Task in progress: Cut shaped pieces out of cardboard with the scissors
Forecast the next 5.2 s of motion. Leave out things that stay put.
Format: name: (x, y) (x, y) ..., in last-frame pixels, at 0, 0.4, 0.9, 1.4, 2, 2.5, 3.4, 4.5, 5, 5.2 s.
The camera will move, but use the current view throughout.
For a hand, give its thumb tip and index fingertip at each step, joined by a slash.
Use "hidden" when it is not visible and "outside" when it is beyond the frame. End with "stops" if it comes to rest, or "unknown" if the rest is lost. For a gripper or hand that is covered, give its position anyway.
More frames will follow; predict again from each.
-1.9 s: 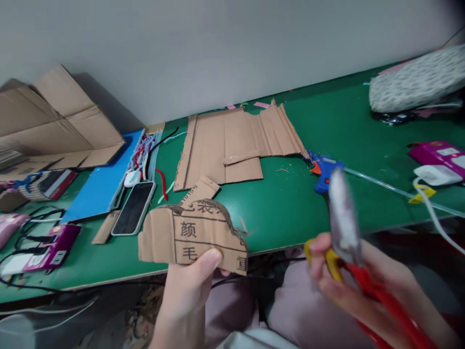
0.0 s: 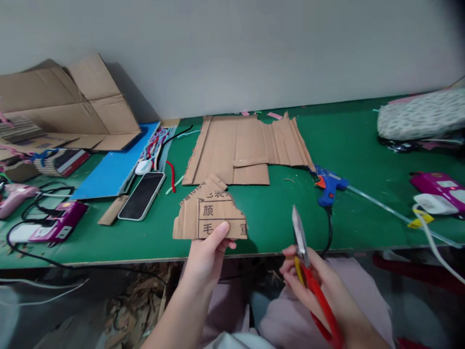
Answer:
red and yellow handled scissors: (305, 267) (305, 236) (299, 232) (310, 226) (290, 234) (324, 225) (302, 219) (294, 218) (292, 192) (286, 183)
car-shaped cardboard cutouts: (210, 219) (227, 223) (233, 229) (225, 226) (231, 225) (241, 224) (238, 235) (235, 239) (228, 236) (230, 241)
left hand: (229, 221)/(219, 206) (240, 228)/(226, 209) (244, 230)/(226, 210) (242, 227)/(228, 211) (240, 235)/(238, 230) (241, 228)/(231, 217) (257, 232)/(249, 229) (257, 236)/(253, 227) (245, 235)/(243, 227) (243, 233)/(245, 228)
right hand: (284, 268)/(283, 254) (272, 240)/(279, 224) (272, 236)/(276, 220) (277, 238)/(283, 221) (257, 240)/(265, 225) (270, 234)/(285, 222) (264, 231)/(279, 215) (265, 230)/(274, 215) (282, 198)/(287, 187) (286, 188)/(284, 180)

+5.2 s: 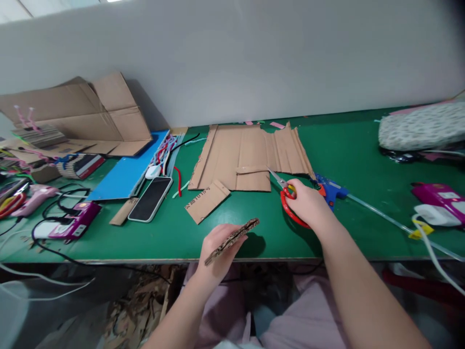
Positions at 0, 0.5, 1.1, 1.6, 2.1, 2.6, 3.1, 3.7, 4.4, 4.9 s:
red and yellow handled scissors: (286, 190) (283, 183) (288, 181) (288, 181) (283, 181) (282, 181) (286, 175) (308, 164) (292, 180) (285, 188)
car-shaped cardboard cutouts: (232, 240) (238, 236) (245, 211) (261, 190) (257, 183) stops
small rectangular cardboard piece with printed edge: (208, 201) (208, 201) (208, 201) (205, 202) (223, 199) (236, 198) (250, 212) (256, 167) (233, 175) (215, 209)
left hand: (244, 237)/(246, 232) (228, 227)/(239, 215) (230, 210)/(228, 188) (193, 196)/(216, 190) (210, 195)/(239, 190) (234, 201)/(239, 196) (248, 214)/(229, 214) (227, 157)/(238, 164) (238, 177)/(233, 169) (216, 205)/(204, 192)
right hand: (287, 195)/(286, 188) (282, 186)/(284, 180) (257, 203)/(259, 182) (264, 185)/(268, 170) (285, 189)/(287, 181) (289, 193)/(288, 179) (270, 189)/(276, 169) (280, 176)/(292, 163) (275, 185)/(277, 179) (285, 197)/(287, 185)

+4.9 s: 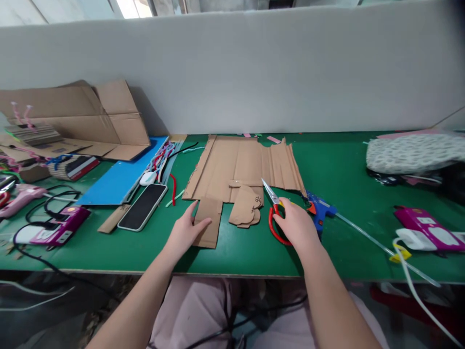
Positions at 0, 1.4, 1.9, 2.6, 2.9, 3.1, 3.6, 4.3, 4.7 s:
car-shaped cardboard cutouts: (246, 207) (236, 230) (236, 231) (238, 226) (238, 225) (248, 211) (246, 184) stops
small rectangular cardboard piece with printed edge: (207, 222) (203, 235) (203, 235) (203, 235) (203, 235) (203, 235) (203, 235) (221, 229) (235, 200)
left hand: (209, 217)/(198, 203) (222, 232)/(220, 215) (222, 233)/(220, 216) (223, 234)/(221, 216) (226, 236)/(222, 215) (228, 237)/(226, 217) (188, 223)/(187, 215) (217, 228)/(213, 215) (225, 217)/(222, 208)
right hand: (277, 212)/(280, 200) (242, 229)/(243, 208) (241, 231)/(242, 208) (245, 226)/(250, 202) (244, 224)/(248, 202) (251, 210)/(259, 190) (239, 219)/(236, 213) (236, 222)/(241, 205) (246, 215)/(247, 205)

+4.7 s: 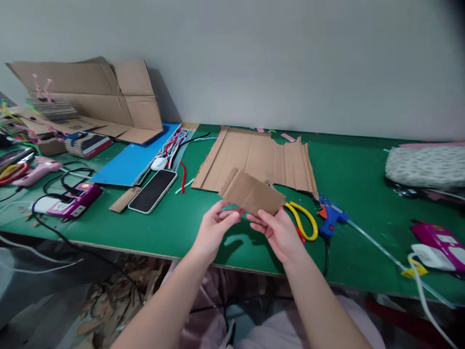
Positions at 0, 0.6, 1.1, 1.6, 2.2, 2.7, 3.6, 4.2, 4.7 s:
red and yellow handled scissors: (292, 210) (292, 210) (284, 205) (303, 195) (306, 204) (305, 208) (295, 213) (286, 219) (266, 234)
small rectangular cardboard piece with printed edge: (251, 194) (250, 203) (251, 206) (251, 208) (288, 204) (283, 222) (264, 222) (257, 190) (236, 172)
left hand: (237, 210)/(233, 200) (242, 200)/(245, 197) (241, 199)/(242, 194) (239, 199)/(242, 194) (276, 224)/(285, 206) (234, 210)/(246, 198) (244, 212)/(236, 175) (255, 201)/(248, 186) (240, 186)/(225, 167)
right hand: (258, 210)/(258, 200) (266, 220)/(265, 221) (291, 222)/(290, 205) (295, 215)/(307, 196) (291, 208)/(299, 202) (290, 210)/(302, 204) (279, 225)/(292, 208) (270, 228)/(283, 207) (264, 282)/(257, 221)

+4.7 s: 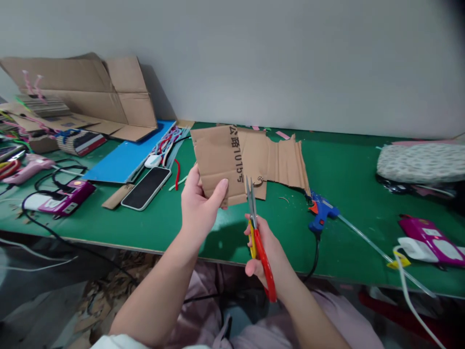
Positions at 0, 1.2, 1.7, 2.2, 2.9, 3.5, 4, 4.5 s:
small rectangular cardboard piece with printed edge: (219, 166) (219, 166) (221, 166) (221, 166) (222, 166) (218, 170) (228, 182) (228, 184)
left hand: (228, 180)/(214, 162) (229, 180)/(215, 164) (231, 180)/(216, 163) (231, 179)/(216, 163) (232, 180)/(218, 165) (228, 177)/(227, 170) (237, 190)/(235, 183) (238, 190)/(236, 181)

